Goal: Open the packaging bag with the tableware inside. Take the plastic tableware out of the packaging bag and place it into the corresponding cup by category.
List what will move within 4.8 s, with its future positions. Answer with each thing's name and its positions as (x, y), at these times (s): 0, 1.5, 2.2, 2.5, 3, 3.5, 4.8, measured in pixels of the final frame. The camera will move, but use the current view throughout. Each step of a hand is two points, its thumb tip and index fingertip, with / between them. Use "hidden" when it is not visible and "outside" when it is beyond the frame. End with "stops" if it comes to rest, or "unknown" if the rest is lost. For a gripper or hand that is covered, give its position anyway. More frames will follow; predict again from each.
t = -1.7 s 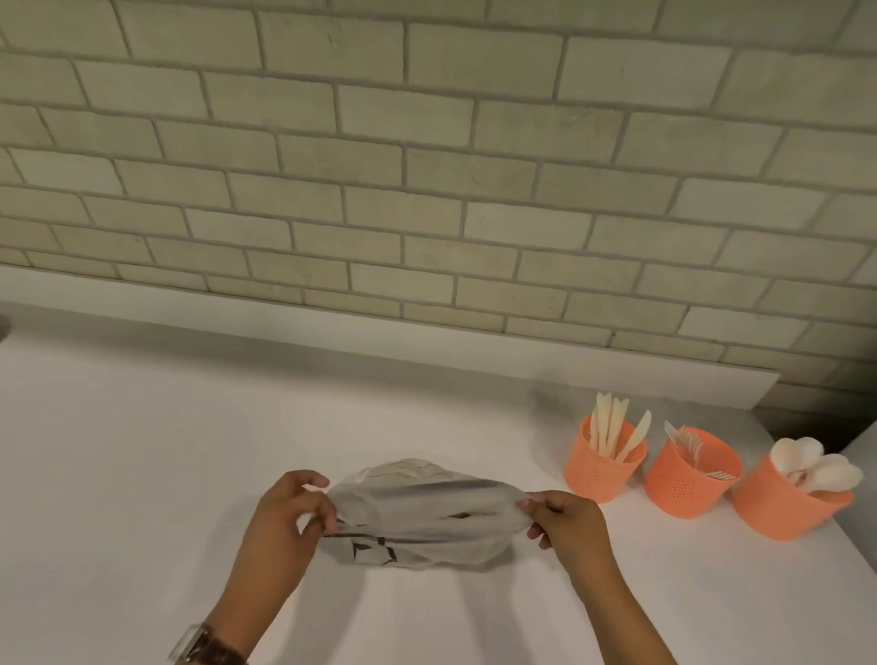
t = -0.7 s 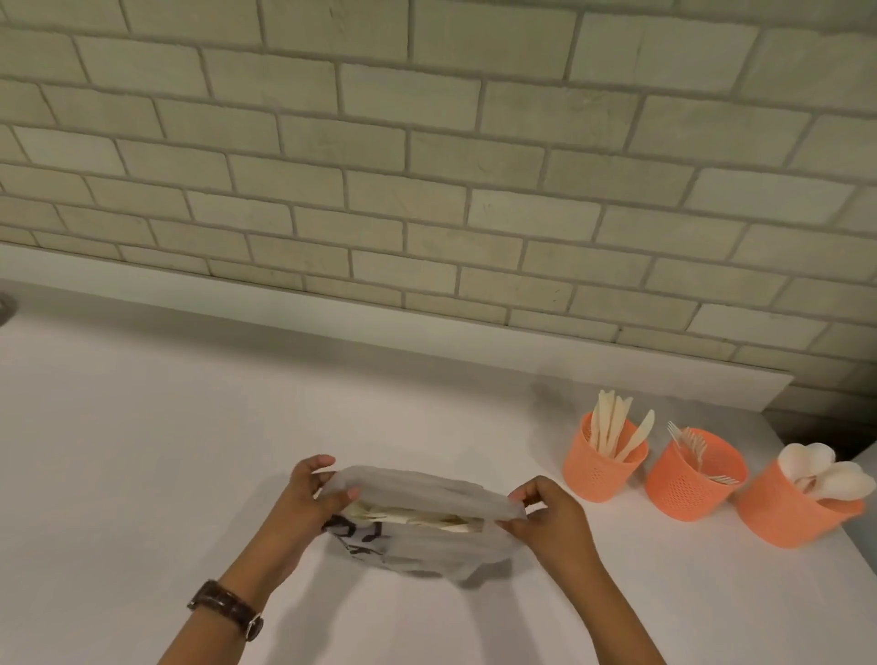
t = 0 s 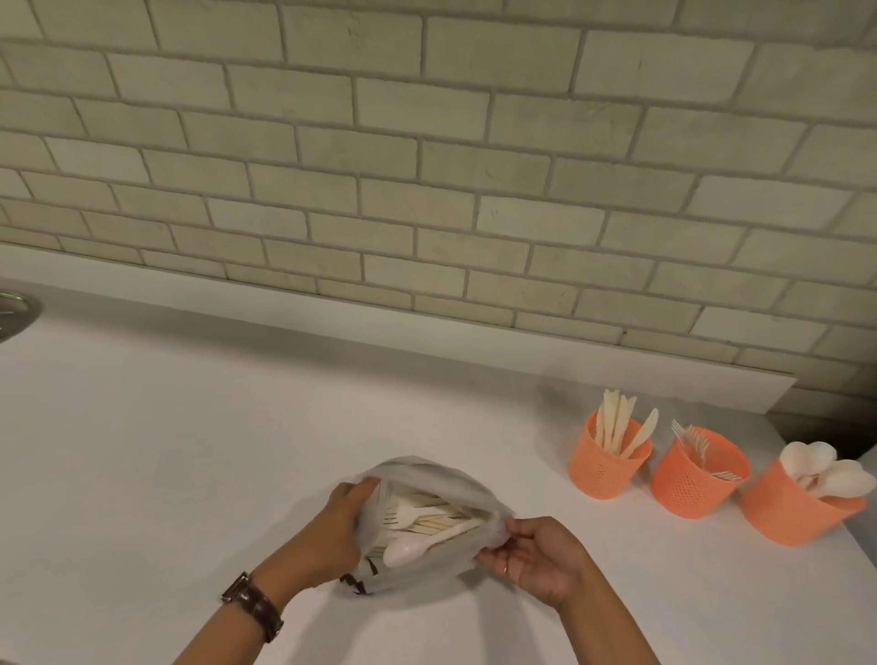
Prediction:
translucent plastic packaging bag: (428, 528) (423, 509) (432, 492) (426, 483) (420, 489) (415, 487) (468, 503)
bunch of white plastic cutlery: hidden hidden (422, 486) (419, 481) (410, 479) (461, 402) (861, 587)
left hand: (348, 542)/(377, 471) (361, 509)/(393, 461) (381, 476)/(401, 423) (374, 466)/(388, 416) (350, 470)/(376, 427) (359, 461)/(370, 422) (875, 627)/(871, 620)
right hand: (494, 529)/(473, 525) (453, 527)/(442, 487) (432, 512)/(435, 474) (443, 489)/(434, 471) (427, 494)/(415, 469) (427, 424)/(434, 438) (812, 624)/(817, 594)

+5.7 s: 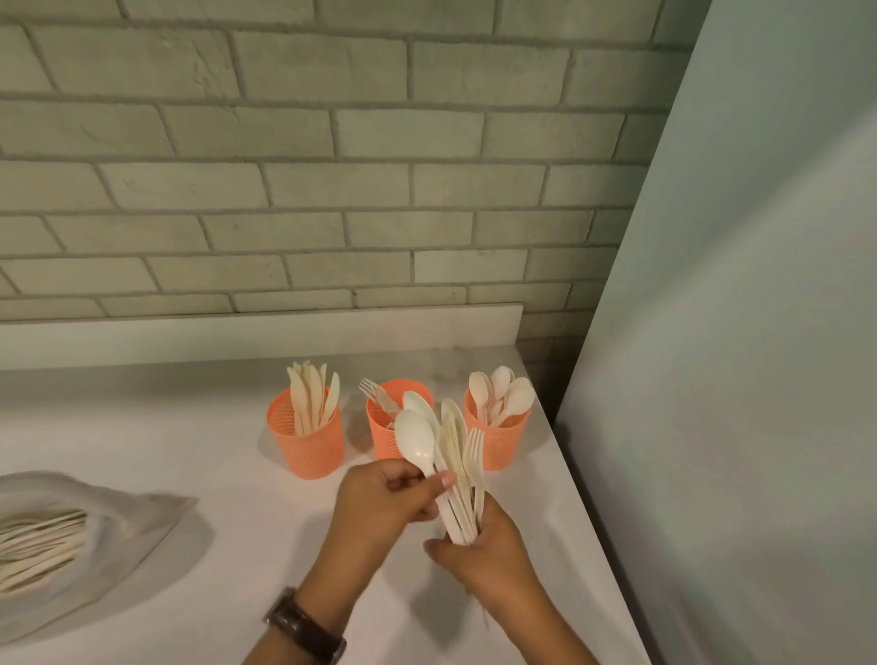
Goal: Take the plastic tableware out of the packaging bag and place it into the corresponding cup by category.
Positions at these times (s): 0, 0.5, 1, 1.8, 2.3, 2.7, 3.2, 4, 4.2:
bunch of white plastic cutlery: (463, 487) (532, 470) (539, 463) (544, 448) (560, 445) (564, 450) (560, 459) (462, 452) (461, 452)
white plastic spoon: (425, 459) (456, 349) (483, 396) hidden hidden hidden hidden hidden hidden
white plastic spoon: (428, 422) (461, 328) hidden hidden hidden (474, 308) (488, 390) hidden hidden
white plastic fork: (473, 462) (552, 453) (559, 446) (564, 433) (578, 437) (582, 439) (583, 439) (487, 435) (483, 434)
left hand: (452, 478)/(442, 486) (477, 354)/(467, 358) (470, 400)/(467, 386) (467, 362)/(491, 355) (478, 370)/(474, 368) (472, 313)/(474, 317) (484, 383)/(480, 369) (421, 451)/(419, 449) (410, 456)/(414, 445)
right hand: (427, 543)/(437, 498) (491, 497)/(504, 502) (496, 488)/(509, 493) (506, 464)/(517, 472) (520, 461)/(531, 469) (521, 472)/(535, 479) (509, 484)/(536, 486) (460, 447)/(431, 491) (451, 449)/(437, 493)

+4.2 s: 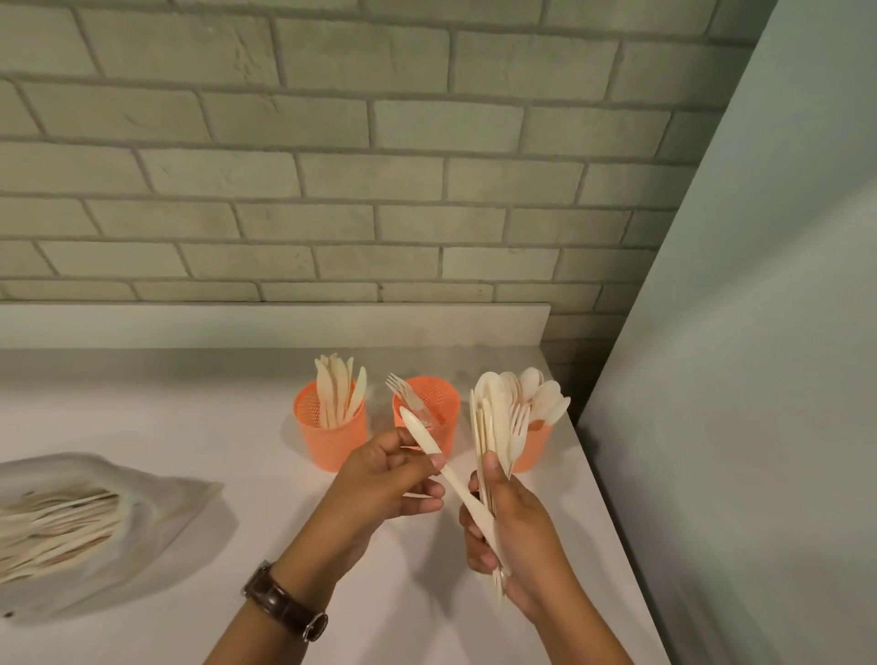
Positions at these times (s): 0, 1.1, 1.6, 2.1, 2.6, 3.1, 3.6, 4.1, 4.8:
bunch of white plastic cutlery: (493, 455) (451, 461) (454, 442) (445, 448) (458, 447) (463, 445) (455, 449) (458, 440) (466, 443)
white plastic knife: (447, 469) (310, 373) (310, 390) (310, 390) hidden hidden hidden hidden hidden
white plastic knife: hidden hidden hidden (420, 436) (292, 355) hidden hidden hidden hidden
small bunch of white plastic knives: hidden hidden hidden hidden hidden hidden (441, 436) (420, 434) (340, 397)
white plastic spoon: hidden hidden hidden (442, 402) (457, 412) (462, 406) (453, 405) (448, 404) (456, 414)
white plastic fork: (517, 439) (467, 437) (470, 432) (462, 433) (479, 436) (481, 431) (472, 434) (468, 433) (479, 434)
left hand: (442, 457)/(446, 446) (326, 400)/(304, 374) (474, 477)/(453, 483) (430, 465)/(439, 459) (293, 358)/(293, 356) (357, 415)/(351, 405) (461, 481)/(465, 479) (441, 463)/(452, 463) (361, 410)/(375, 404)
right hand: (484, 452)/(467, 496) (410, 511)/(433, 493) (412, 512)/(426, 465) (414, 475)/(416, 457) (454, 464)/(438, 460) (434, 471)/(434, 456) (403, 524)/(431, 461) (448, 468)/(439, 457) (456, 469)/(445, 478)

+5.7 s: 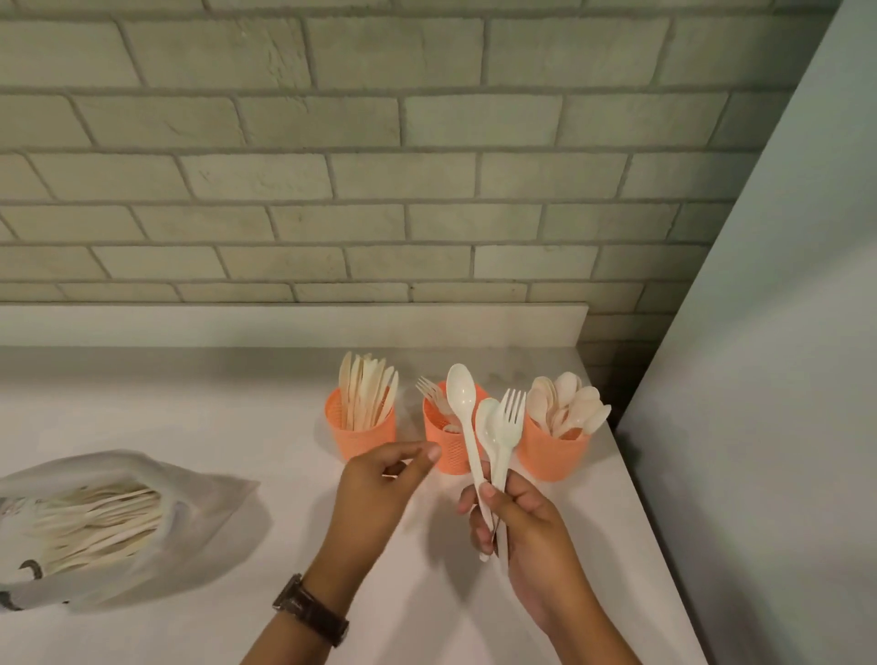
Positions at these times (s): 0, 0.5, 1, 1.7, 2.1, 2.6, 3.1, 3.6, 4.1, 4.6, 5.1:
translucent plastic packaging bag: (103, 528) (103, 528) (103, 528) (103, 528) (103, 528) (103, 528) (103, 528) (103, 528) (103, 528) (35, 531) (34, 523)
bunch of white plastic cutlery: (493, 452) (505, 467) (501, 468) hidden hidden hidden hidden hidden hidden hidden hidden
white plastic spoon: (465, 413) (445, 435) (473, 455) (482, 455) (490, 463) (527, 451) (577, 459) (575, 394) (492, 412) hidden hidden
white plastic spoon: (489, 436) (492, 462) (482, 451) (468, 435) (498, 429) (523, 431) (582, 452) (580, 386) hidden hidden hidden
white plastic fork: (507, 431) (516, 440) (497, 442) (454, 435) (465, 437) (477, 435) (449, 377) (464, 389) stops
left hand: (437, 449)/(441, 446) (460, 460)/(463, 451) (486, 489)/(476, 478) (496, 474)/(485, 478) (499, 479)/(485, 479) (494, 472)/(487, 465) (456, 370)/(446, 374) (430, 399)/(430, 390) (175, 453)/(173, 449) outside/(8, 500) outside/(13, 465)
right hand: (480, 488)/(460, 475) (500, 485)/(487, 482) (486, 485)/(469, 492) (497, 491)/(471, 470) (494, 497)/(488, 467) (515, 486)/(503, 472) (552, 473)/(556, 467) (564, 404)/(574, 395) (364, 487)/(351, 468) (86, 524)/(50, 513) (132, 547)/(130, 492)

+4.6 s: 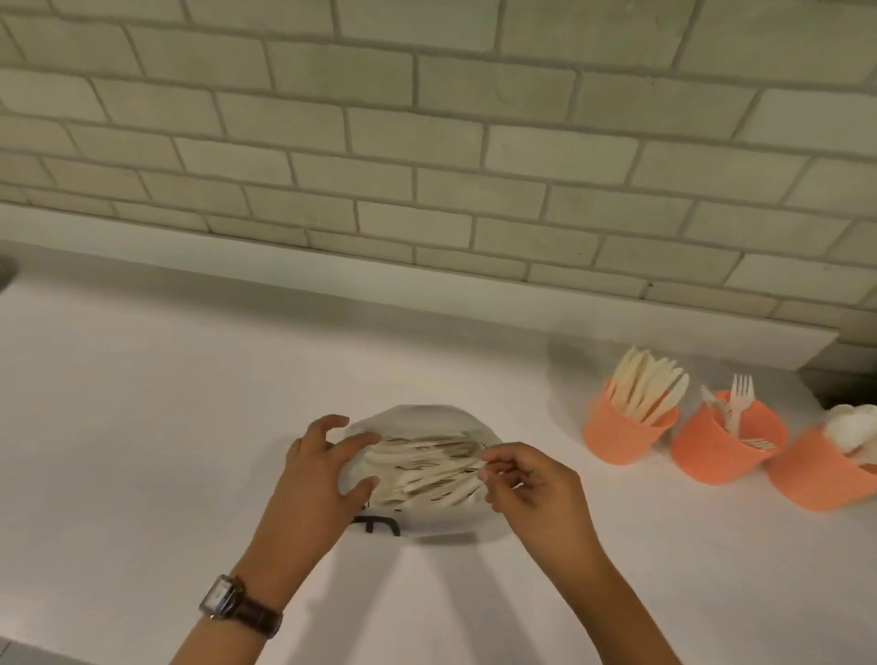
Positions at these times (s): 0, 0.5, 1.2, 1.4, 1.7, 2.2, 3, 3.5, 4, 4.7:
bunch of white plastic cutlery: hidden (410, 468) (410, 468) (409, 464) (414, 465) (460, 385) outside outside outside outside
white plastic spoon: hidden hidden hidden hidden hidden (423, 455) (804, 626) outside outside (875, 418)
white plastic knife: hidden hidden hidden hidden hidden (450, 357) (869, 493) outside outside outside
left hand: (375, 479)/(380, 435) (361, 471)/(380, 404) (355, 466)/(373, 408) (344, 464)/(370, 410) (340, 464)/(363, 413) (345, 444)/(353, 417) (775, 509)/(807, 512) outside outside (872, 438)/(863, 439)
right hand: (486, 475)/(476, 461) (436, 493)/(418, 441) (424, 488)/(425, 466) (421, 480)/(416, 452) (435, 473)/(417, 444) (424, 420)/(419, 428) (811, 534)/(802, 535) outside outside outside

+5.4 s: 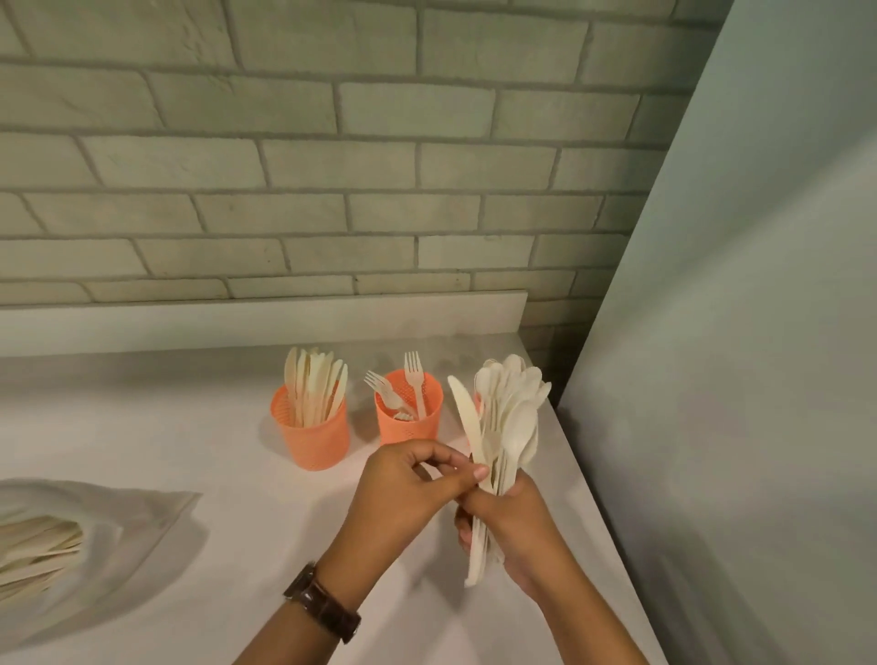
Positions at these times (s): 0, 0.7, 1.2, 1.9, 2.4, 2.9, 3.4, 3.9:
bunch of white plastic cutlery: (502, 459) (463, 446) (468, 448) (560, 463) (543, 443) (539, 442) (577, 453) (527, 448)
white plastic knife: (471, 432) (288, 375) hidden hidden hidden hidden hidden hidden
white plastic spoon: (517, 441) (479, 427) (458, 437) (475, 332) hidden hidden hidden hidden
white plastic spoon: hidden hidden hidden hidden (523, 417) (510, 402) (495, 369) hidden
left hand: (484, 465)/(474, 467) (297, 392)/(291, 395) (473, 475)/(461, 467) (487, 346)/(486, 350) (501, 400)/(503, 407) (518, 427)/(515, 422) (497, 382)/(492, 382) (510, 461)/(513, 458)
right hand: (447, 488)/(435, 464) (407, 480)/(428, 463) (424, 472)/(428, 476) (512, 482)/(529, 487) (511, 469)/(526, 454) (509, 465)/(520, 440) (525, 464)/(545, 468) (480, 483)/(489, 455)

